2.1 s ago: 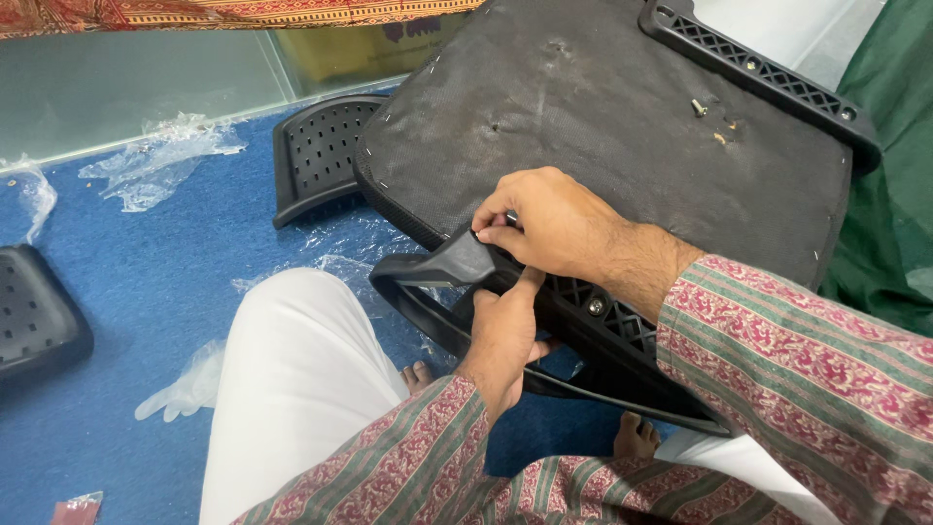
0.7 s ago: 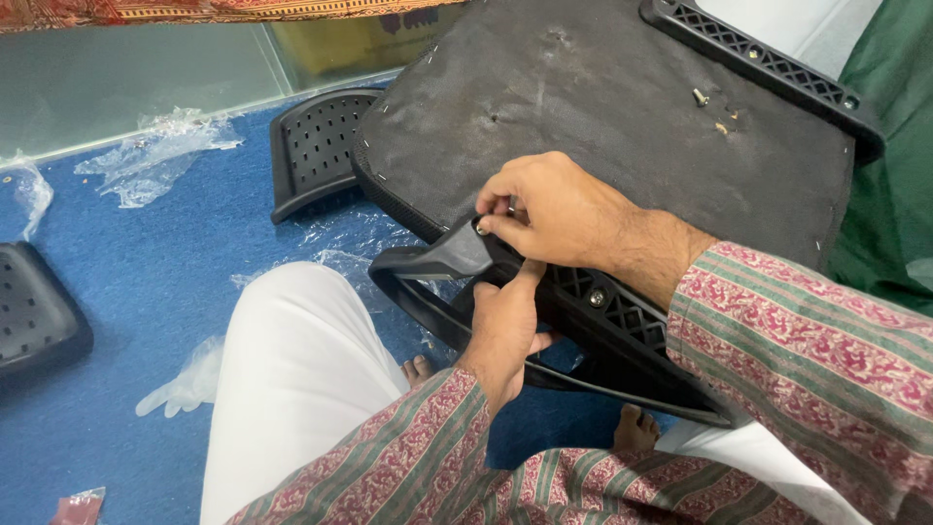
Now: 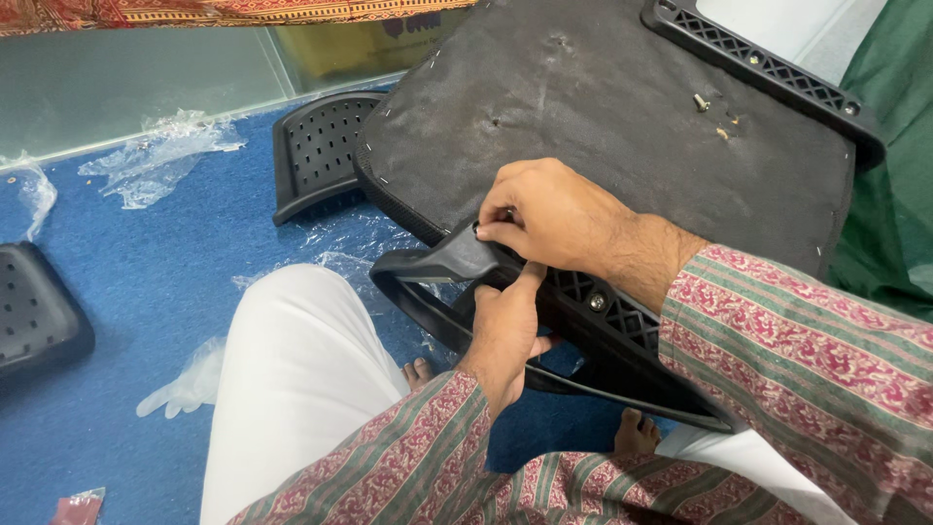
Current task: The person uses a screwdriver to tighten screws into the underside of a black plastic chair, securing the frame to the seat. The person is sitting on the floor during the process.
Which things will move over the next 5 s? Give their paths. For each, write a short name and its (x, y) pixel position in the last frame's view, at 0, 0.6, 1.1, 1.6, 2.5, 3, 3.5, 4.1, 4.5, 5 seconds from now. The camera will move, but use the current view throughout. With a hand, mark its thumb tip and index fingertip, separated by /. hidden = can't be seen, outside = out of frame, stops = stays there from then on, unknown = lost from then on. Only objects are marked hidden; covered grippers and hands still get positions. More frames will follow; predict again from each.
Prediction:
black-handled screwdriver: hidden hidden (597, 255) (612, 257) (621, 224) (620, 176) (596, 127) (567, 126) (553, 130) (544, 133)
left hand: (540, 249)/(516, 290) (541, 249)/(519, 284) (532, 251)/(522, 280) (519, 245)/(525, 279) (525, 232)/(547, 266) (544, 245)/(554, 271) (514, 240)/(540, 252) (477, 214)/(527, 239) stops
right hand: (484, 239)/(487, 227) (489, 225)/(509, 214) (599, 259)/(608, 244) (622, 275)/(629, 247) (625, 257)/(622, 230) (643, 195)/(659, 146) (600, 121)/(619, 86) (556, 132)/(578, 76) (544, 146)/(559, 85) (534, 150)/(550, 84)

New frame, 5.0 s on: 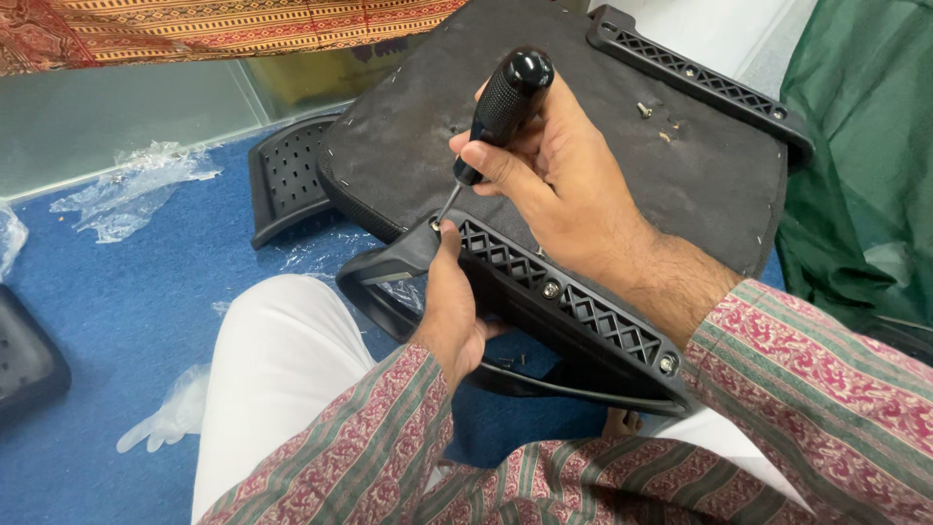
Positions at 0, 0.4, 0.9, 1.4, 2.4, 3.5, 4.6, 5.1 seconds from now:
black-handled screwdriver: (485, 137) (478, 136) (470, 119) (463, 113) (488, 178) (483, 190) (503, 199) (516, 195)
black plastic chair armrest: (531, 300) (532, 298) (531, 302) (525, 304) (518, 308) (513, 314) stops
black chair seat: (557, 152) (557, 152) (557, 152) (557, 152) (569, 153) (574, 150) stops
left hand: (443, 222)/(494, 247) (444, 225)/(497, 246) (436, 225)/(497, 244) (432, 228)/(490, 256) (427, 232)/(471, 258) (429, 240)/(470, 263) stops
right hand: (477, 153)/(488, 94) (464, 154)/(477, 102) (436, 142)/outside (461, 82)/(458, 2) (512, 178)/(467, 123) (508, 198)/(456, 147) (523, 225)/(496, 167) (543, 222)/(523, 158)

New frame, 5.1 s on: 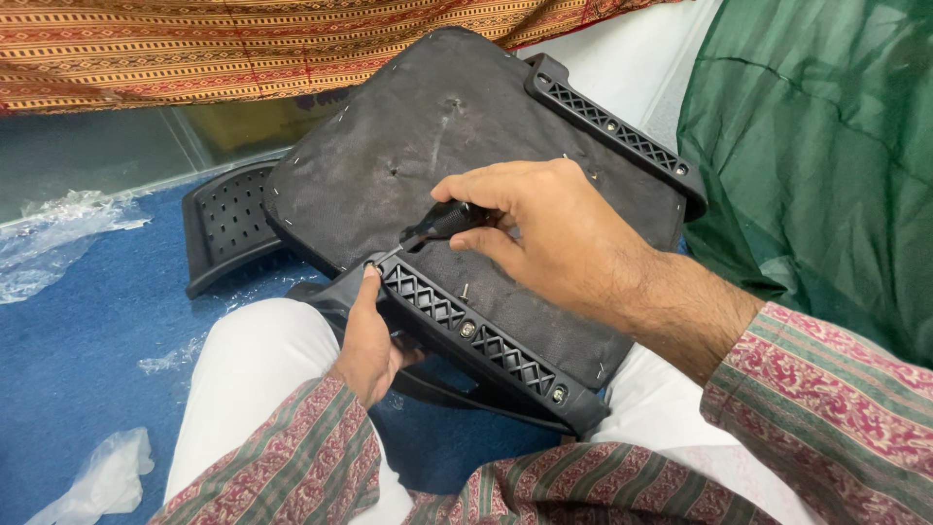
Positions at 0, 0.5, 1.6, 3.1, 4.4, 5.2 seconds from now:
black-handled screwdriver: (434, 225) (427, 221) (412, 213) (419, 229) (419, 212) (413, 215)
right hand: (458, 247)/(439, 194) (445, 239)/(423, 188) (424, 227)/(397, 169) (409, 228)/(478, 225) (442, 220)/(419, 185) (394, 187)/(426, 171)

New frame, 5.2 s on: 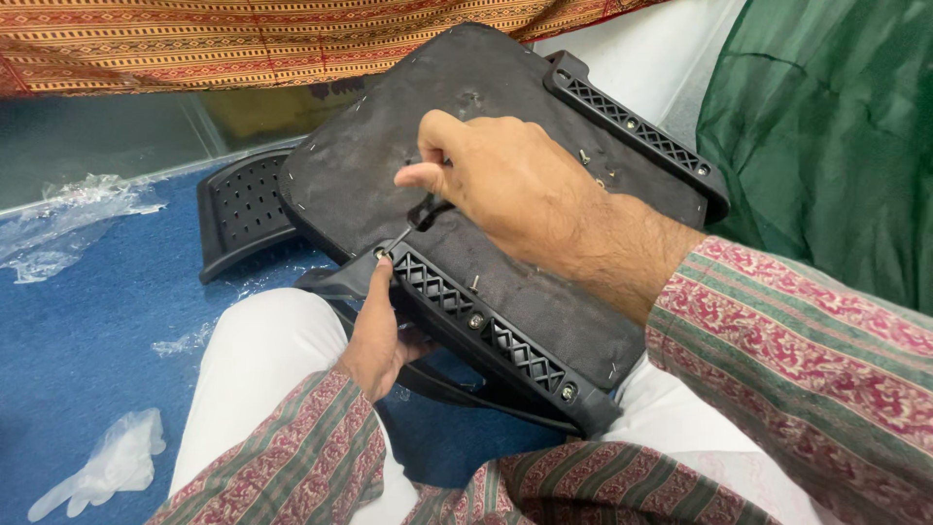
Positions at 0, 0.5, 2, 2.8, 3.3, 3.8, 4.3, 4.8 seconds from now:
black-handled screwdriver: (427, 209) (408, 192) (390, 179) (385, 182) (400, 188) (422, 189) (454, 152) (515, 252)
left hand: (383, 261)/(426, 280) (384, 259)/(413, 278) (383, 260)/(424, 282) (382, 262)/(425, 283) (382, 261)/(418, 286) (380, 260)/(428, 281) (387, 264)/(421, 282) (415, 264)/(415, 290)
right hand: (409, 179)/(441, 164) (387, 224)/(398, 172) (372, 148)/(383, 134) (353, 165)/(378, 143) (369, 167)/(376, 144) (401, 171)/(427, 148) (443, 141)/(460, 111) (482, 230)/(489, 226)

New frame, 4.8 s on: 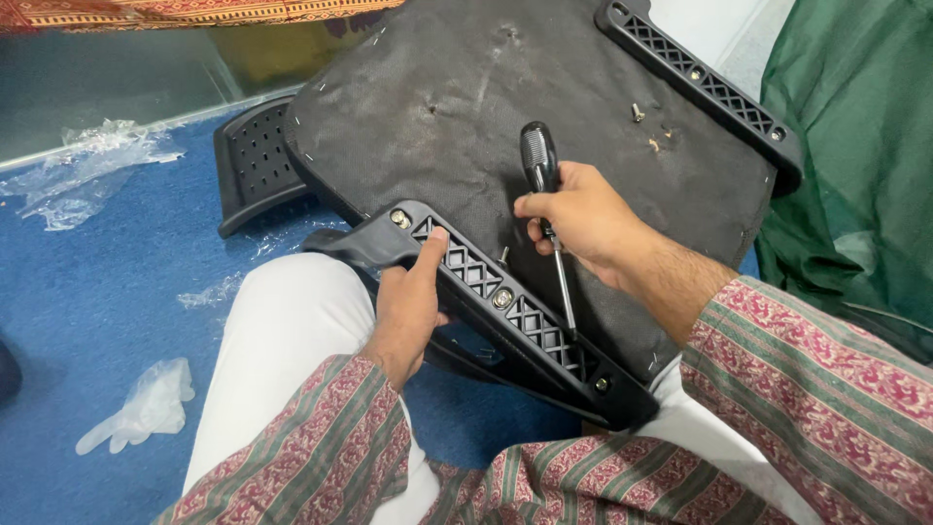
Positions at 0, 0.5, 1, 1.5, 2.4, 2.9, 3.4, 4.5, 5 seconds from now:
small silver screw: (399, 219) (399, 219) (384, 195) (384, 198) (382, 193) (384, 196) (384, 199) hidden (444, 148)
black-handled screwdriver: (550, 222) (522, 201) hidden hidden hidden hidden (519, 266) stops
left hand: (438, 232)/(437, 259) (401, 225)/(425, 243) (398, 225)/(426, 232) (396, 225)/(428, 234) (398, 224)/(431, 238) (399, 225)/(430, 237) (398, 226)/(429, 238) (401, 236)/(432, 251) (392, 232)/(412, 232)
right hand: (513, 196)/(521, 191) (508, 194)/(522, 161) (406, 204)/(394, 188) (401, 206)/(403, 193) (402, 209)/(407, 201) (398, 204)/(398, 192) (397, 212)/(411, 202) (447, 177)/(428, 172) (424, 242)/(410, 175)

